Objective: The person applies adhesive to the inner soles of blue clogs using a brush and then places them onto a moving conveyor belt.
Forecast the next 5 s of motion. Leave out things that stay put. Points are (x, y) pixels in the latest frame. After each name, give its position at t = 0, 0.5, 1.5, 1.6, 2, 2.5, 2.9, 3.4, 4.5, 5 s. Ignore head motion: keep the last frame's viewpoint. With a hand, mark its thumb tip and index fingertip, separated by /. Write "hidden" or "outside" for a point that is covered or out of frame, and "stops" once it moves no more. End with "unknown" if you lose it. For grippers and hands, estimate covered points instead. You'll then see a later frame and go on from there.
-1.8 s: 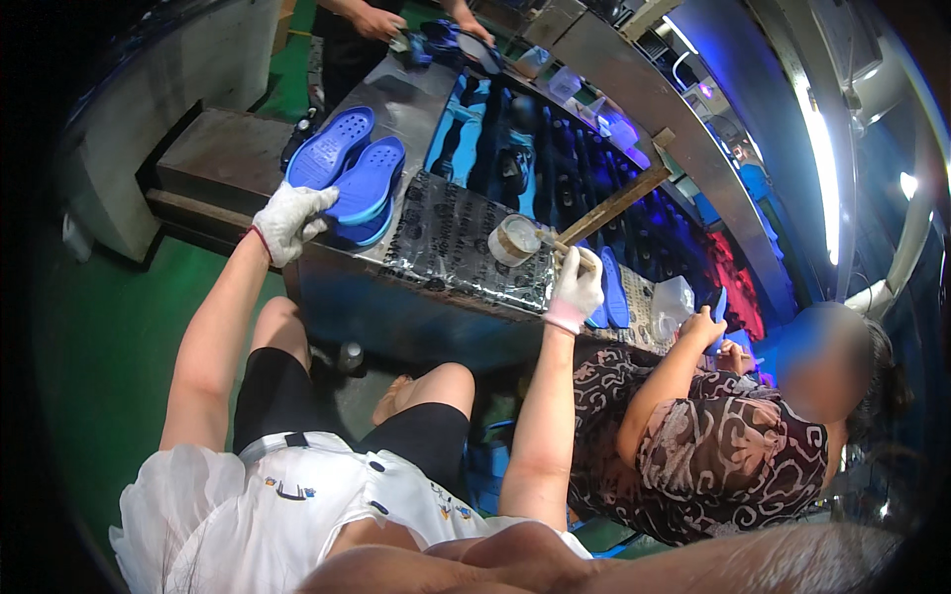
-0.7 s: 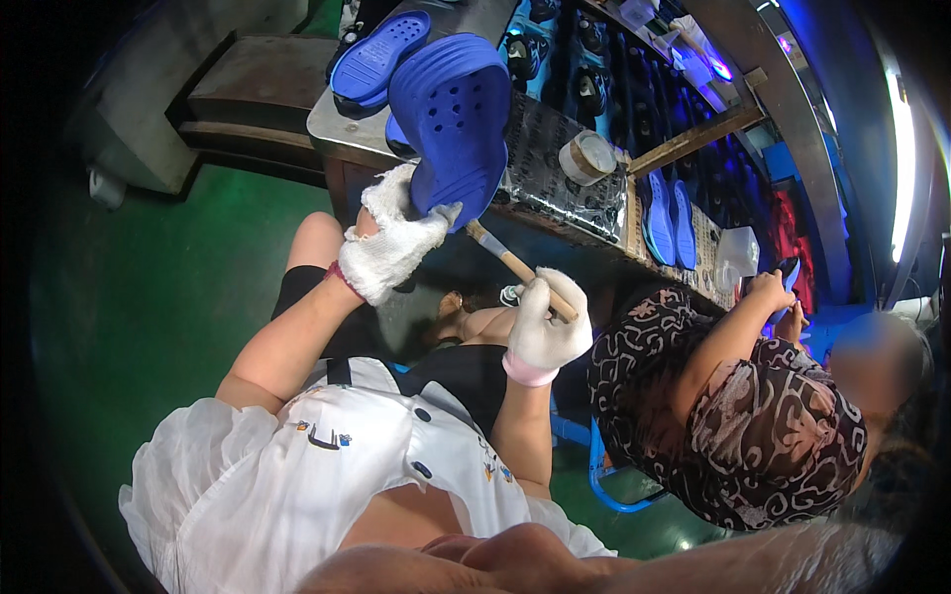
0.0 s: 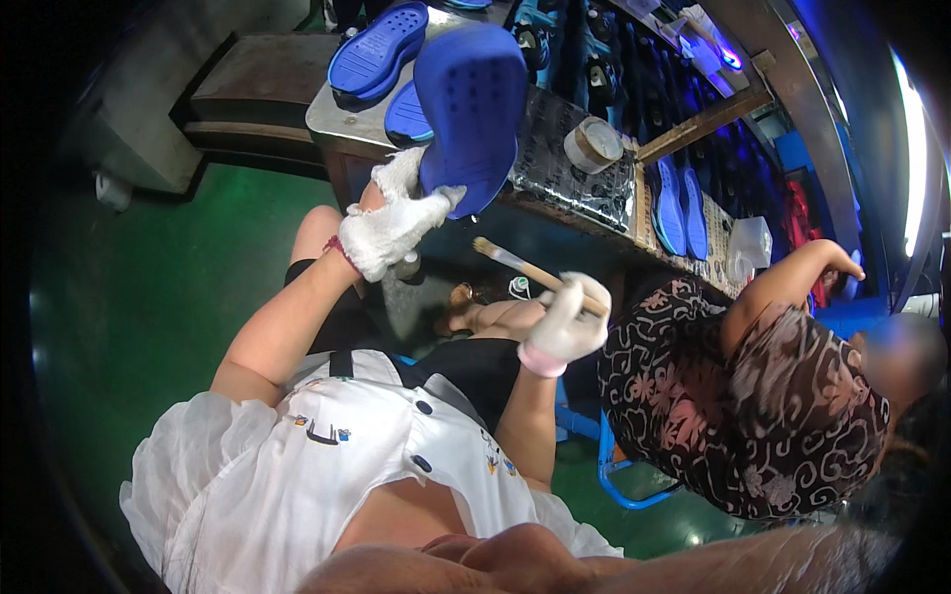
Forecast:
wooden-handled glue brush: (538, 275) (573, 215) hidden hidden hidden (464, 289) (461, 286) (516, 267) (526, 276) (496, 290)
blue clog sole: (470, 119) (510, 188) (639, 245) (654, 238) (660, 216) (682, 226) stops
blue clog sole: (376, 49) (376, 49) (376, 49) (376, 49) (376, 49) (376, 49) (382, 53) (370, 65) (454, 124) (605, 218)
left hand: (458, 189)/(453, 174) (493, 247)/(493, 235) (619, 277)/(605, 266) (635, 268)/(623, 256) (656, 238)/(646, 233) (542, 226)/(555, 214) (354, 62)/(334, 59) (407, 121)/(399, 102) (470, 207)/(456, 176) (589, 260)/(578, 235)
right hand: (573, 283)/(570, 275) (529, 259)/(562, 233) (446, 287)/(451, 283) (447, 285)/(453, 277) (446, 287)/(450, 281) (458, 285)/(460, 281) (462, 287)/(465, 279) (526, 287)/(530, 274) (551, 298)/(546, 281) (510, 292)/(511, 288)

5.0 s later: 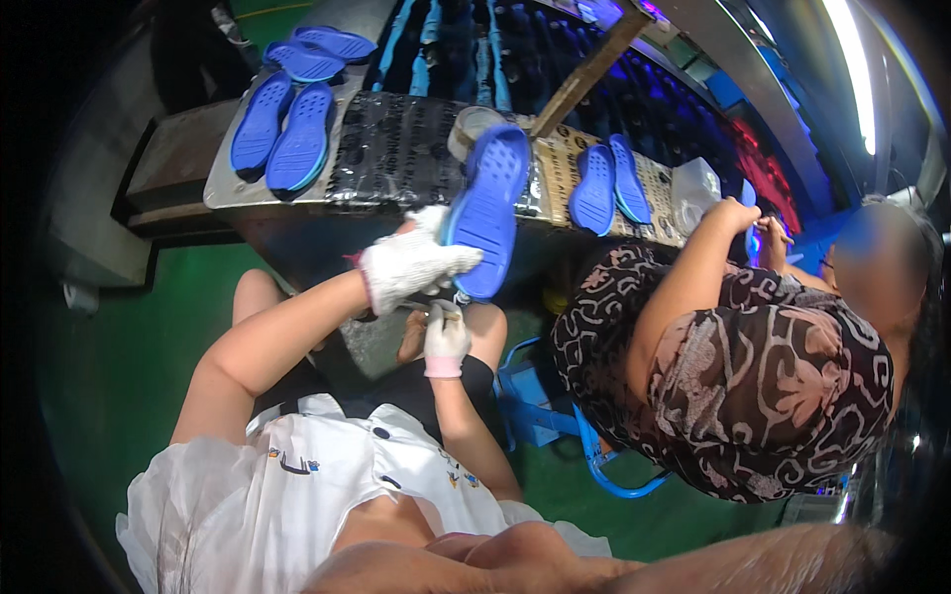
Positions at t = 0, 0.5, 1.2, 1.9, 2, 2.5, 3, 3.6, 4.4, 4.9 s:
wooden-handled glue brush: (423, 307) (417, 303) (420, 306) (425, 306) (440, 294) (395, 295) (404, 310) (427, 301) (421, 310) (411, 302)
blue clog sole: (487, 211) (560, 180) stops
blue clog sole: (302, 137) (302, 137) (305, 146) (310, 174) (302, 178) (278, 196) (290, 205) (274, 165) (510, 222) (607, 181)
left hand: (482, 260)/(471, 235) (473, 227)/(479, 195) (302, 202)/(293, 192) (321, 221)/(318, 207) (318, 226)/(305, 212) (330, 249)/(319, 232) (342, 258)/(340, 248) (300, 190)/(294, 179) (514, 266)/(509, 239) (608, 199)/(584, 196)
right hand: (437, 306)/(438, 301) (433, 300)/(434, 299) (440, 299)/(438, 300) (446, 298)/(443, 300) (456, 293)/(450, 289) (417, 314)/(411, 297) (421, 322)/(413, 309) (442, 306)/(441, 299) (417, 303)/(421, 303) (415, 297)/(417, 296)

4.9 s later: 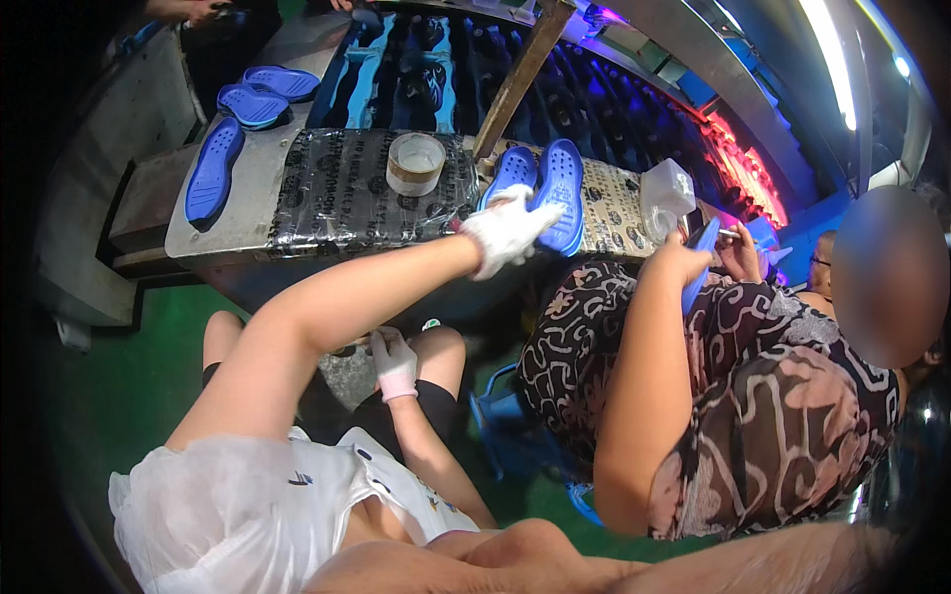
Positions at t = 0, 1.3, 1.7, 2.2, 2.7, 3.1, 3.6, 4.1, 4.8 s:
wooden-handled glue brush: (371, 339) (368, 323) (336, 353) (306, 368) (335, 360) (400, 338) (372, 340) stops
blue clog sole: (214, 168) (193, 215) (205, 239) (202, 247) (215, 245) (319, 227) (505, 191) (507, 200) (507, 200)
blue clog sole: (253, 104) (253, 104) (253, 104) (253, 104) (253, 104) (253, 104) (253, 104) (253, 104) (188, 199)
blue clog sole: (281, 82) (281, 82) (281, 82) (281, 82) (281, 82) (281, 82) (281, 82) (281, 82) (225, 190)
left hand: (561, 216)/(538, 215) (209, 248)/(192, 236) (225, 282)/(213, 267) (228, 289)/(213, 273) (243, 287)/(220, 274) (323, 267)/(306, 245) (508, 210)/(485, 182) (309, 91)/(294, 71) (249, 265)/(247, 245)
right hand: (375, 334)/(378, 332) (390, 347)/(388, 328) (355, 372)/(342, 358) (330, 381)/(311, 372) (350, 376)/(342, 365) (404, 342)/(403, 334) (385, 337)/(386, 334) stops

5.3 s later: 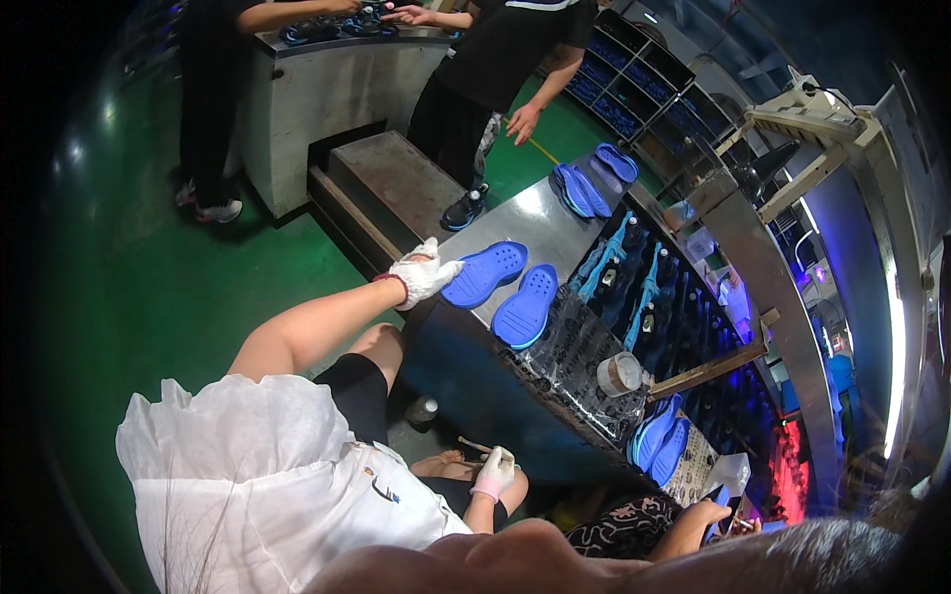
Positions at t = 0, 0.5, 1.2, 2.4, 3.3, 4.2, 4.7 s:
wooden-handled glue brush: (480, 447) (479, 450) (485, 453) (478, 449) hidden hidden (456, 432)
blue clog sole: (484, 275) (480, 271) (440, 331) (426, 330) stops
left hand: (462, 266)/(435, 246) (442, 273)/(437, 282) (429, 369)/(433, 358) stops
right hand: (499, 448)/(494, 449) (499, 449)/(494, 451) (499, 449)/(494, 451) (499, 450)/(494, 451) (481, 410)/(481, 411) (481, 421)/(482, 421) (477, 425)/(479, 423)

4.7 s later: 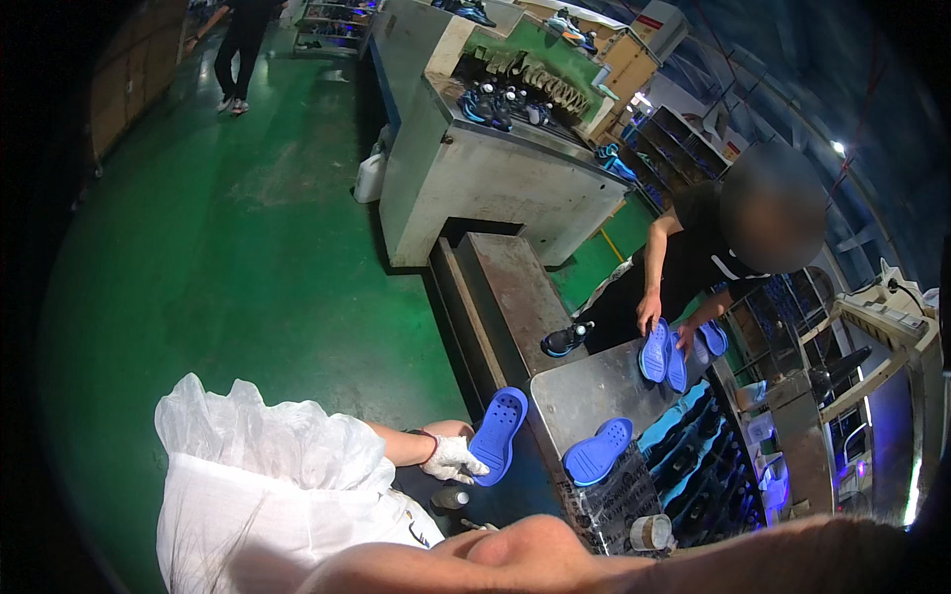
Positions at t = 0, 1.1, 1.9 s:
wooden-handled glue brush: (475, 526) (478, 527) (544, 561)
blue clog sole: (496, 435) (491, 432) (562, 445)
left hand: (486, 471)/(490, 464) (482, 475)/(486, 465) (535, 489)/(543, 474)
right hand: (498, 528)/(500, 527) (486, 534)/(488, 531) (549, 583)/(555, 572)

